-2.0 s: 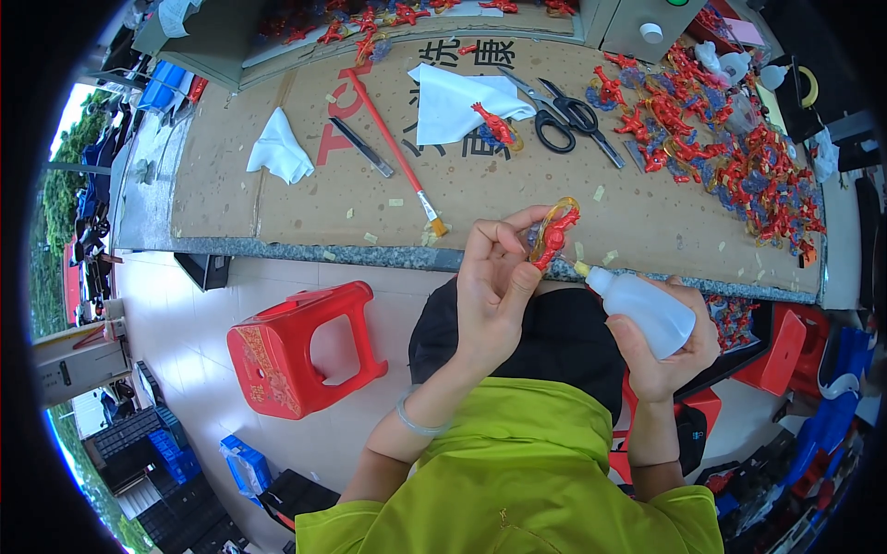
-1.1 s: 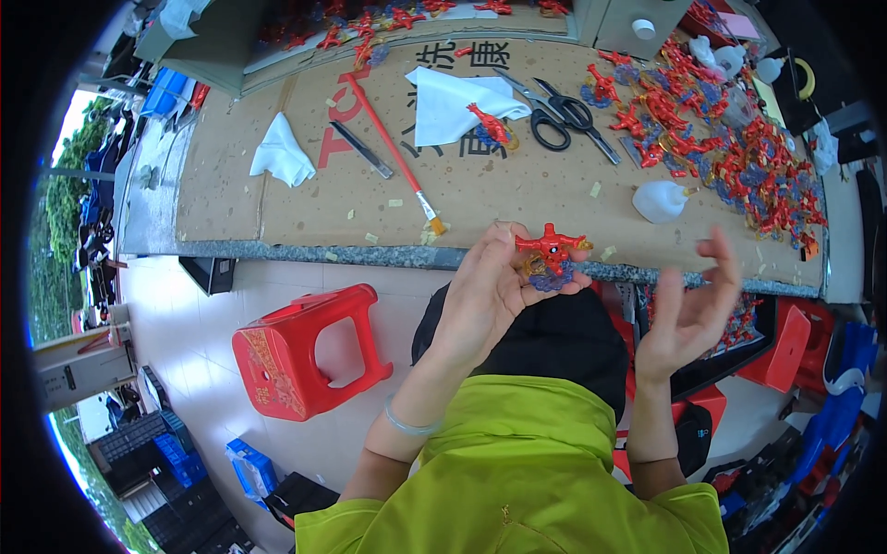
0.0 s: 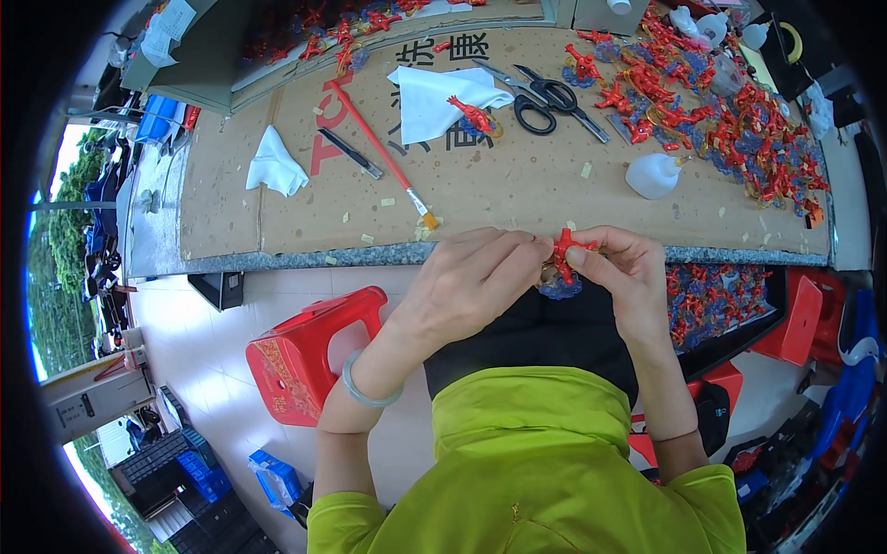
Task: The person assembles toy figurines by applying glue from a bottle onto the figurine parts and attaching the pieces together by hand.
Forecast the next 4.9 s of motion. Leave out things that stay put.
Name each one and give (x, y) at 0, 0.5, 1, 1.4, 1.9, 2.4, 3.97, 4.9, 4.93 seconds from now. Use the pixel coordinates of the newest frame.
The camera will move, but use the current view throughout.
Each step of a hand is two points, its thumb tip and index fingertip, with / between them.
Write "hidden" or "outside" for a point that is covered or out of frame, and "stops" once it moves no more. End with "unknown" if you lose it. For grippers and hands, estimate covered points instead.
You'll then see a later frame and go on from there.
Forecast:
red figurine with blue base: (561, 259) (547, 209) (508, 138) (513, 196) (495, 189) (502, 178) (503, 171) (499, 178) (500, 179)
left hand: (532, 268)/(538, 246) (517, 221)/(522, 197) (523, 164)/(497, 120) (515, 214)/(513, 191) (500, 193)/(473, 154) (502, 192)/(482, 166) (508, 185)/(480, 162) (509, 189)/(497, 169) (509, 190)/(496, 169)
right hand: (569, 255)/(562, 239) (555, 206)/(546, 195) (522, 150)/(525, 117) (548, 164)/(533, 138) (537, 196)/(533, 181) stops

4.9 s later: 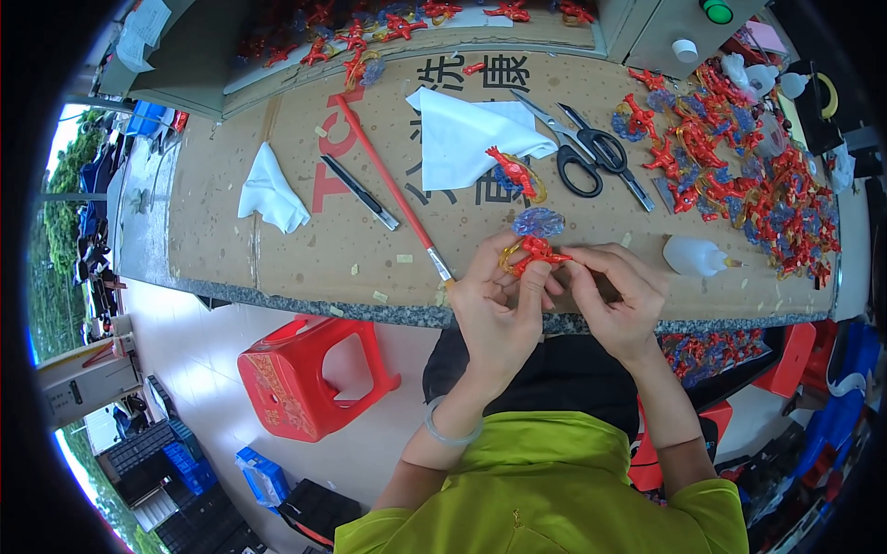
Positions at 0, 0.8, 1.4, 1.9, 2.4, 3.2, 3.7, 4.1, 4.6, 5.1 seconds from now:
red figurine with blue base: (536, 247) (534, 254) (530, 253) (530, 261) (523, 257) (531, 273) (547, 280) stops
left hand: (546, 262)/(533, 234) (540, 264)/(533, 236) (538, 264)/(530, 240) (537, 269)/(525, 246) (536, 271)/(526, 248) (547, 284)/(548, 251) (563, 287)/(559, 253) (558, 281)/(555, 246) (555, 278)/(551, 241) (560, 282)/(553, 248)
right hand: (575, 263)/(572, 250) (567, 278)/(568, 261) (568, 273)/(567, 259) (567, 276)/(565, 263) (572, 274)/(568, 258) (568, 255)/(566, 242) (581, 249)/(578, 241) (577, 250)/(575, 241) (572, 250)/(573, 242) (577, 241)/(574, 238)

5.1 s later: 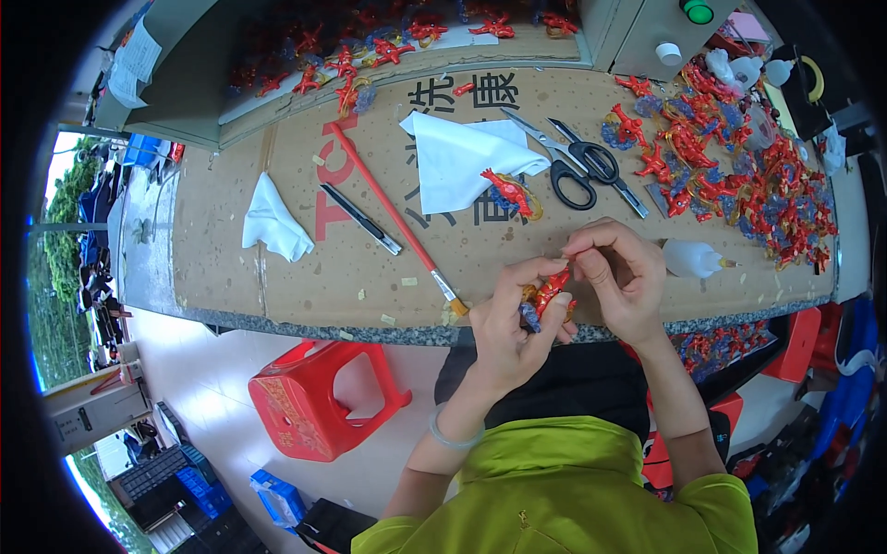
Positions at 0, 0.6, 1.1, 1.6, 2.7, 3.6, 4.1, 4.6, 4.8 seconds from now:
red figurine with blue base: (546, 294) (540, 300) (541, 307) (541, 308) (536, 310) (526, 305) stops
left hand: (562, 294)/(553, 262) (558, 298)/(548, 266) (556, 305)/(546, 276) (556, 304)/(544, 277) (557, 306)/(539, 276) (543, 301)/(526, 269) stops

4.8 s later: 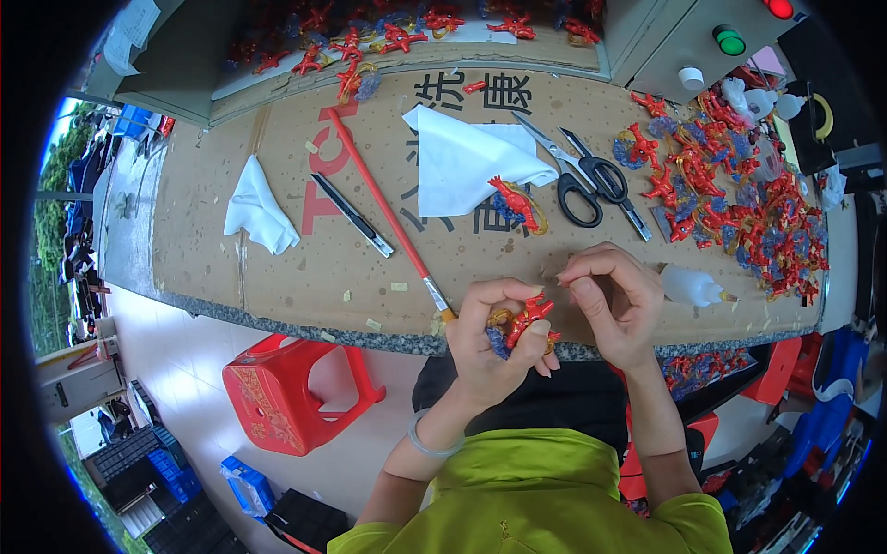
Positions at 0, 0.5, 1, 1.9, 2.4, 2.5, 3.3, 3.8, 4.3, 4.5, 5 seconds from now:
red figurine with blue base: (523, 323) (533, 331) (538, 337) (534, 336) (527, 329) (519, 325) (488, 314) (526, 319) (540, 309) (541, 302) (559, 282)
left hand: (543, 320)/(526, 286) (556, 331)/(539, 298) (565, 338)/(542, 306) (548, 330)/(534, 305) (552, 331)/(532, 294) (534, 325)/(523, 288) (486, 317)/(492, 284) (539, 324)/(529, 273) (560, 323)/(529, 260) (558, 314)/(519, 250) (551, 296)/(522, 228)

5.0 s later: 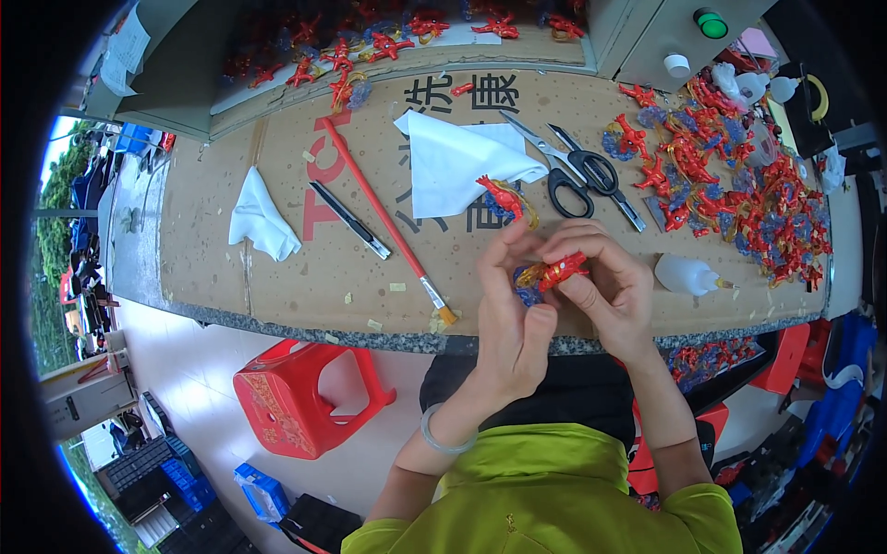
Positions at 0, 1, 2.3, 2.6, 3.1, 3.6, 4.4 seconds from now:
red figurine with blue base: (552, 274) (542, 275) (547, 281) (546, 282) (525, 279) (520, 288) (534, 285)
left hand: (543, 288)/(513, 224) (510, 280)/(500, 268) (527, 289)/(528, 270) (530, 288)/(532, 267) (521, 289)/(512, 275) (510, 290)/(476, 263) (537, 294)/(488, 246)
right hand: (560, 284)/(552, 257) (550, 284)/(546, 261) (558, 273)/(551, 251) (559, 271)/(555, 252) (553, 299)/(555, 246) (533, 313)/(547, 236) (565, 262)/(542, 260)

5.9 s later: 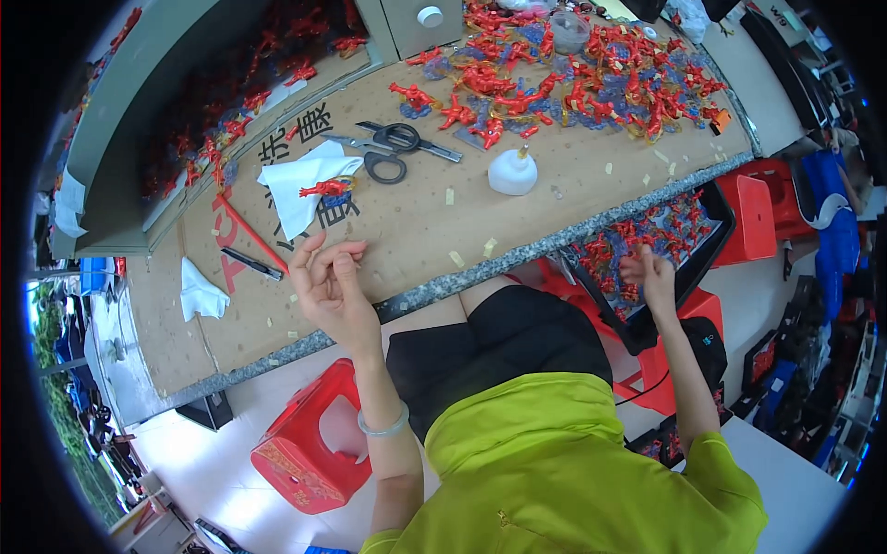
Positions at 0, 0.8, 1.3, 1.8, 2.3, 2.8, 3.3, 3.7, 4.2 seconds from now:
white plastic glue bottle: (513, 172) (513, 172) (513, 172) (513, 172) (513, 172) (513, 172) (513, 172) (529, 181) (551, 320)
red figurine with blue base: hidden hidden hidden (423, 336) (468, 368) (484, 368) (456, 338) (445, 336) (442, 335)
left hand: (343, 251)/(321, 233) (276, 41)/(264, 38) (244, 56)/(231, 57) (434, 347)/(421, 330) (441, 368)/(455, 369) (477, 386)/(466, 338) (480, 362)/(436, 311) (463, 365)/(427, 314) (436, 365)/(426, 304)
right hand: (643, 246)/(626, 260) (401, 350)/(387, 347) (443, 348)/(429, 346) (446, 316)/(432, 305) (462, 341)/(456, 341) (479, 346)/(468, 349) (531, 202)/(568, 147) (513, 188)/(522, 137) (538, 349)/(550, 293)

